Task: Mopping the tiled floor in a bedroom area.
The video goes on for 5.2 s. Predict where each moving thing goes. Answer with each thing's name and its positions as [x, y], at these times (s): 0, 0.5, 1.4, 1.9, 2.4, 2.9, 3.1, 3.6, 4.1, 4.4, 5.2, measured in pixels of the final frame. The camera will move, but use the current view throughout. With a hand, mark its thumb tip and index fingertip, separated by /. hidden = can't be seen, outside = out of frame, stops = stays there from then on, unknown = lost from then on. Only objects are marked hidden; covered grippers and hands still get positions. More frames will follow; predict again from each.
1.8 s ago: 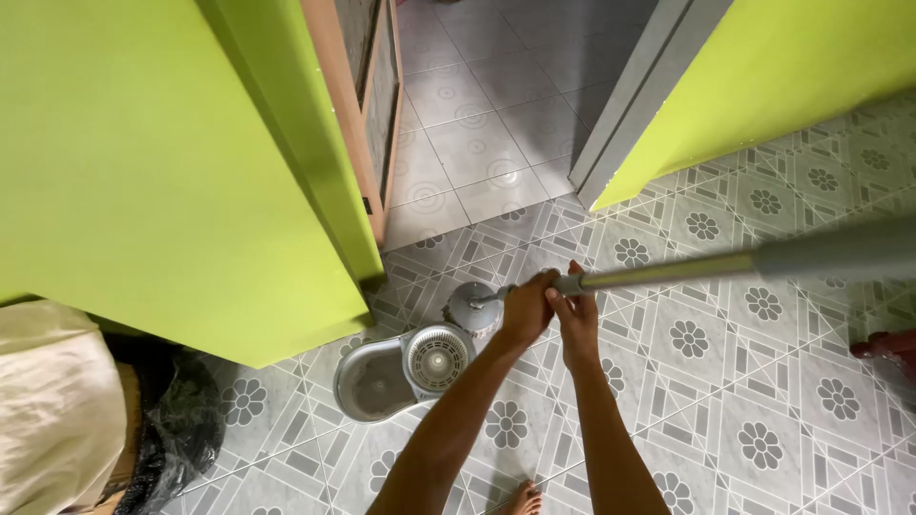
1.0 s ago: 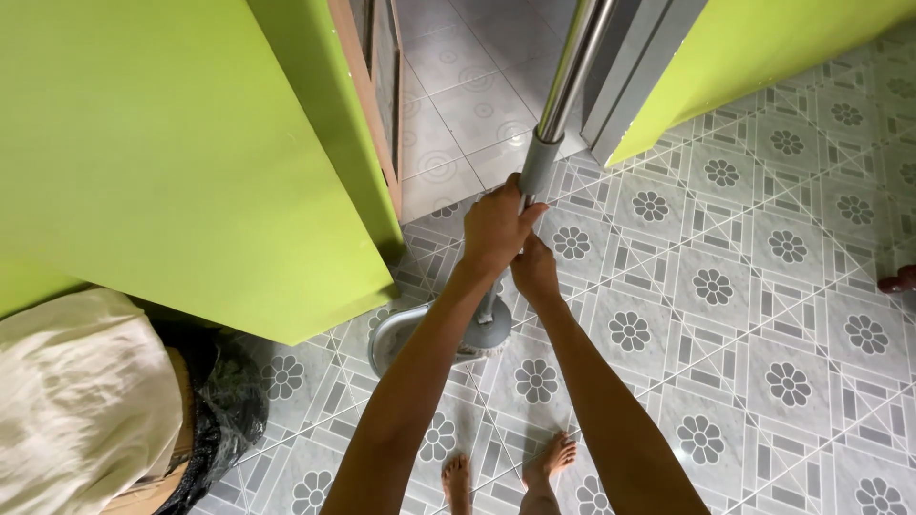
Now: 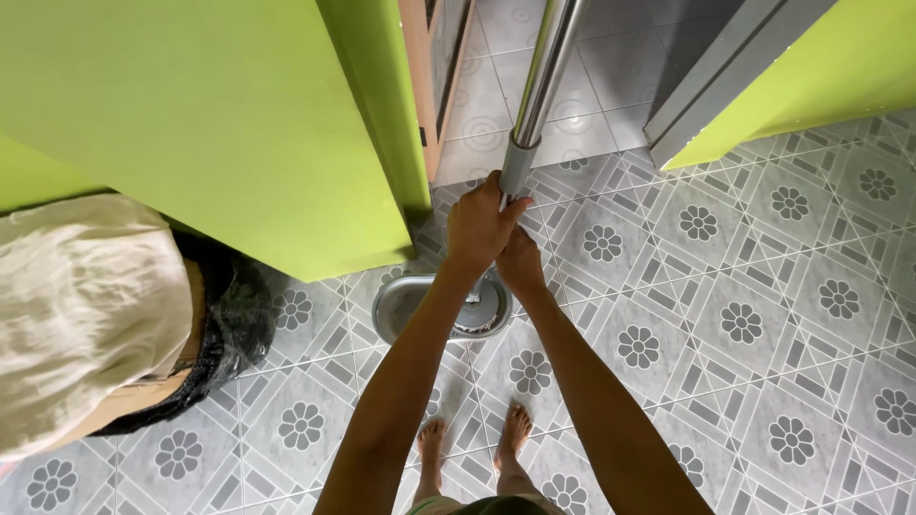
spin mop with metal and grey handle: [514, 175] [545, 170] [400, 221] [311, 283] [406, 277] [414, 264] [398, 254] [401, 270] [402, 267] [407, 263] [396, 247]
left hand: [531, 199]/[504, 191] [561, 196]/[533, 187] [405, 247]/[381, 246] [311, 299]/[300, 286] [410, 288]/[400, 274] [423, 272]/[411, 271] [411, 264]/[399, 261] [413, 276]/[400, 272] [413, 270]/[397, 268] [416, 271]/[399, 268] [410, 255]/[388, 255]
right hand: [492, 235]/[501, 216] [509, 235]/[515, 219] [394, 279]/[398, 256] [325, 308]/[327, 304] [413, 289]/[417, 282] [415, 290]/[416, 269] [401, 278]/[402, 253] [405, 294]/[403, 282] [405, 288]/[410, 276] [407, 288]/[413, 283] [399, 279]/[395, 262]

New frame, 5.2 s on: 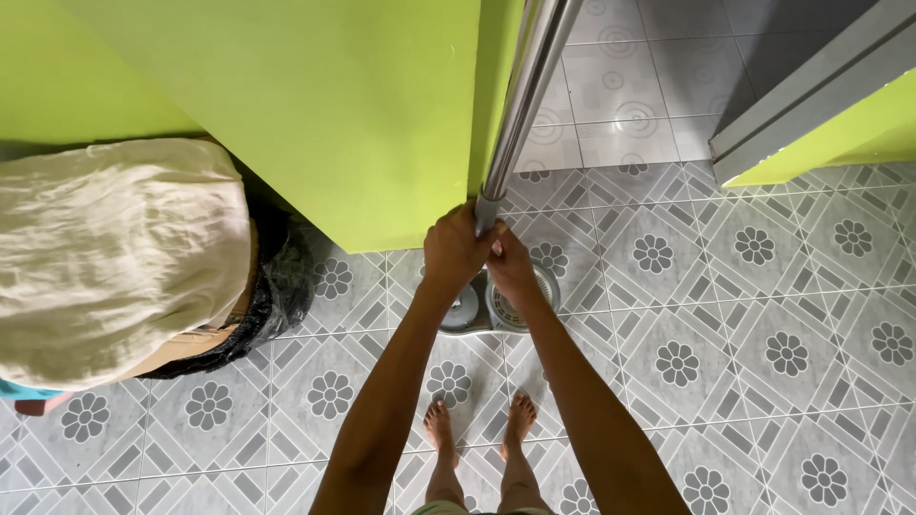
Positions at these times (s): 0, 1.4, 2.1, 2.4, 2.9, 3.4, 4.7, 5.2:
spin mop with metal and grey handle: [487, 213] [643, 215] [604, 233] [598, 241] [554, 291] [581, 261] [542, 240] [593, 182]
left hand: [504, 224]/[480, 220] [667, 245]/[640, 228] [600, 253]/[593, 246] [592, 256]/[586, 247] [557, 282]/[554, 266] [581, 260]/[576, 255] [537, 249]/[536, 245] [579, 200]/[577, 199]
right hand: [480, 247]/[479, 229] [623, 252]/[634, 232] [592, 245]/[607, 224] [593, 246]/[602, 224] [553, 286]/[557, 278] [571, 259]/[591, 243] [535, 241]/[551, 236] [577, 182]/[596, 184]

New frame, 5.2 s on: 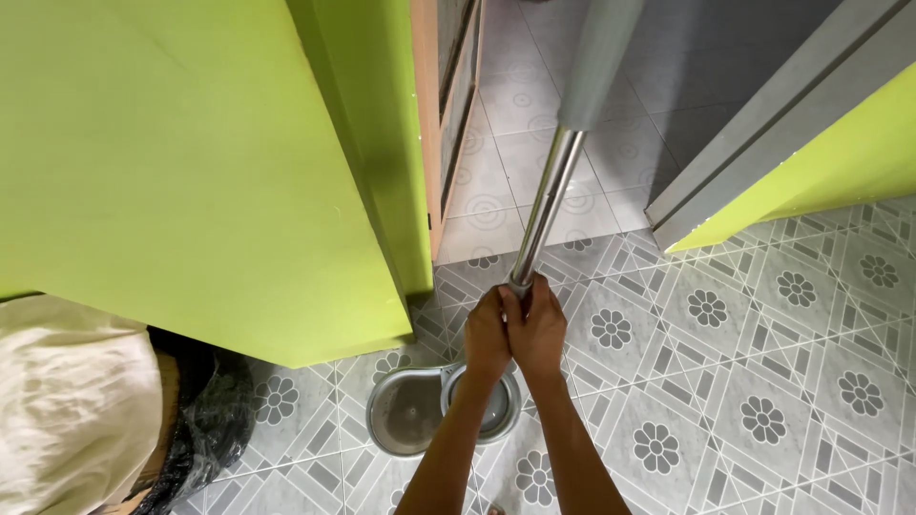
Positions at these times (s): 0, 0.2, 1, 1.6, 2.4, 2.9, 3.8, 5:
spin mop with metal and grey handle: [518, 285] [507, 293] [520, 367] outside outside outside [909, 460] outside
left hand: [509, 302]/[507, 300] [504, 309]/[503, 307] [516, 384]/[508, 359] [528, 481]/[529, 468] outside outside [899, 445]/outside outside
right hand: [502, 291]/[521, 288] [497, 307]/[514, 298] [505, 368]/[512, 359] outside outside outside outside outside

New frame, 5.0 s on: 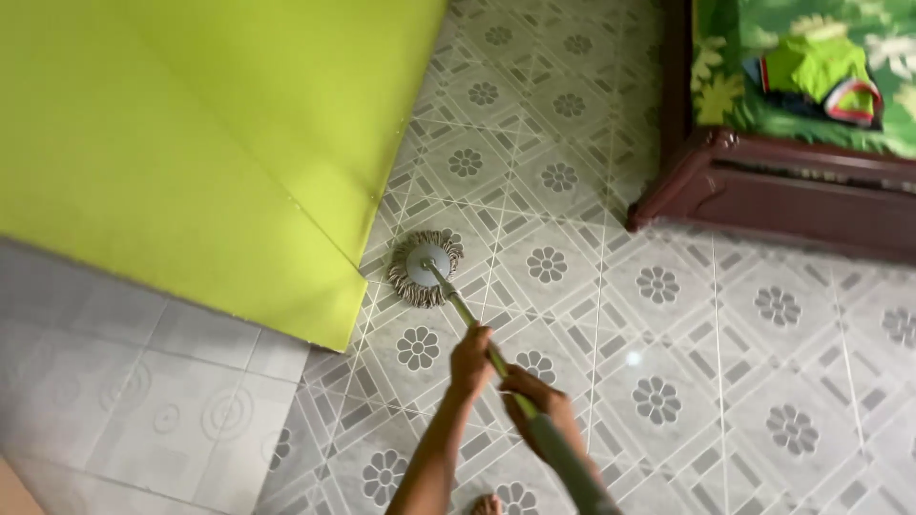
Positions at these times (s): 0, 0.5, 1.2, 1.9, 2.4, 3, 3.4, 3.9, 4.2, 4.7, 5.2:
spin mop with metal and grey handle: [501, 368] [539, 354] [573, 302] [646, 246] [627, 307] [618, 298] [598, 345] [647, 333] [679, 368] [622, 315] [767, 463]
left hand: [491, 346]/[491, 334] [544, 341]/[547, 332] [558, 298]/[551, 289] [637, 242]/[629, 232] [623, 303]/[621, 295] [621, 292]/[612, 282] [587, 322]/[591, 319] [649, 320]/[634, 298] [659, 351]/[649, 346] [628, 307]/[615, 281] [752, 442]/[734, 441]
right hand: [507, 399]/[505, 388] [536, 398]/[536, 383] [619, 328]/[616, 322] [665, 259]/[665, 248] [644, 344]/[637, 333] [624, 322]/[623, 315] [615, 373]/[606, 366] [661, 359]/[653, 351] [702, 402]/[690, 389] [614, 338]/[625, 304] [754, 462]/[774, 448]

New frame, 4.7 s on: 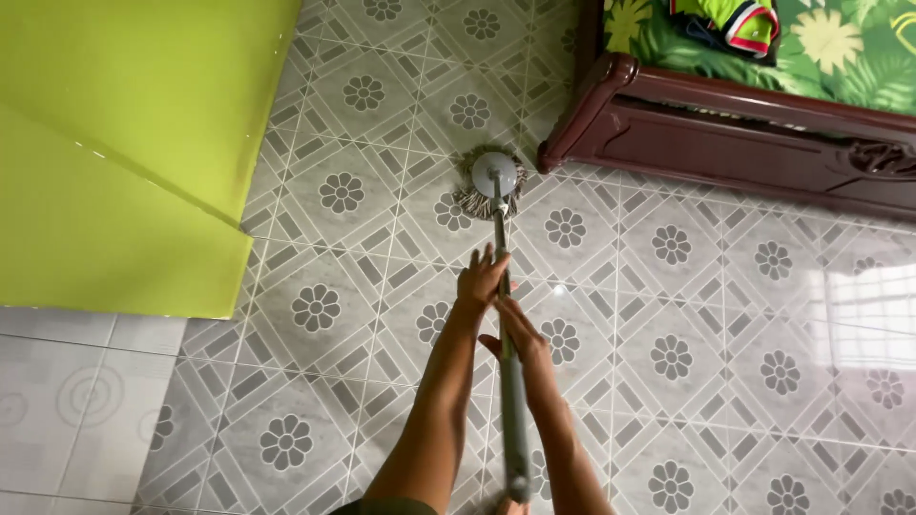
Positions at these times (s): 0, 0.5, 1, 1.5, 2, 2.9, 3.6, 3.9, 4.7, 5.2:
spin mop with metal and grey handle: [504, 300] [619, 466] [595, 390] [599, 386] [626, 396] [758, 378] [682, 310] [846, 320] outside outside
left hand: [519, 283]/[508, 254] [611, 439]/[595, 439] [575, 367]/[578, 363] [579, 350]/[578, 344] [618, 373]/[606, 365] [704, 349]/[701, 338] [649, 287]/[644, 268] [803, 306]/[791, 296] outside [878, 335]/[883, 328]
right hand: [482, 338]/[494, 301] [604, 473]/[624, 460] [583, 397]/[587, 379] [622, 436]/[630, 426] [669, 421]/[670, 436] [826, 426]/[819, 412] [745, 347]/[741, 333] outside/[915, 352] outside outside

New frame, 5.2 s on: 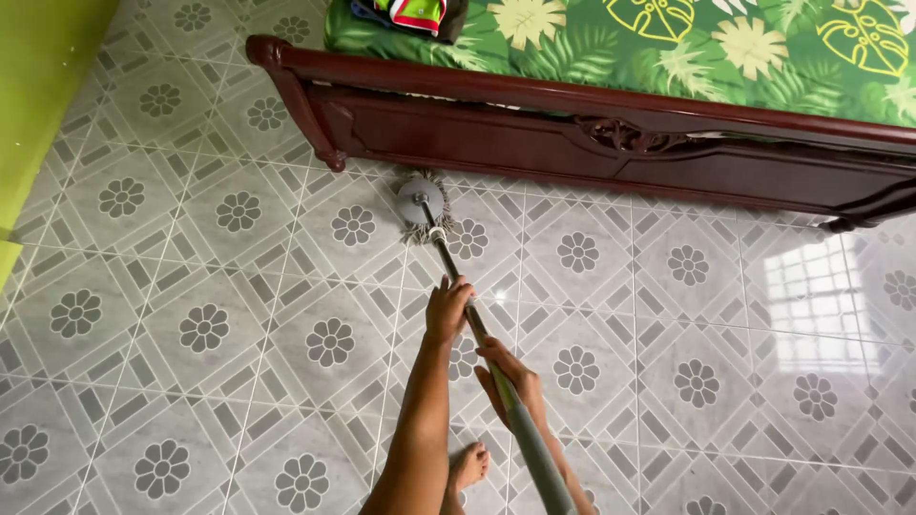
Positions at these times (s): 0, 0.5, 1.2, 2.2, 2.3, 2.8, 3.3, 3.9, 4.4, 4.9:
spin mop with metal and grey handle: [477, 326] [395, 425] [607, 379] [569, 376] [555, 363] [553, 331] [500, 329] [546, 375] [518, 299] [658, 395]
left hand: [472, 302]/[472, 293] [387, 399]/[386, 391] [574, 341]/[571, 336] [568, 352]/[558, 344] [550, 345]/[544, 338] [554, 313]/[531, 297] [499, 318]/[497, 303] [541, 358]/[537, 352] [511, 277]/[508, 267] [649, 373]/[637, 366]
right hand: [478, 372]/[479, 352] [412, 472]/[407, 467] [641, 435]/[640, 419] [586, 422]/[585, 421] [567, 415]/[571, 408] [571, 367]/[571, 355] [501, 372]/[498, 362] [551, 420]/[551, 396] [516, 330]/[521, 314] [686, 442]/[684, 429]

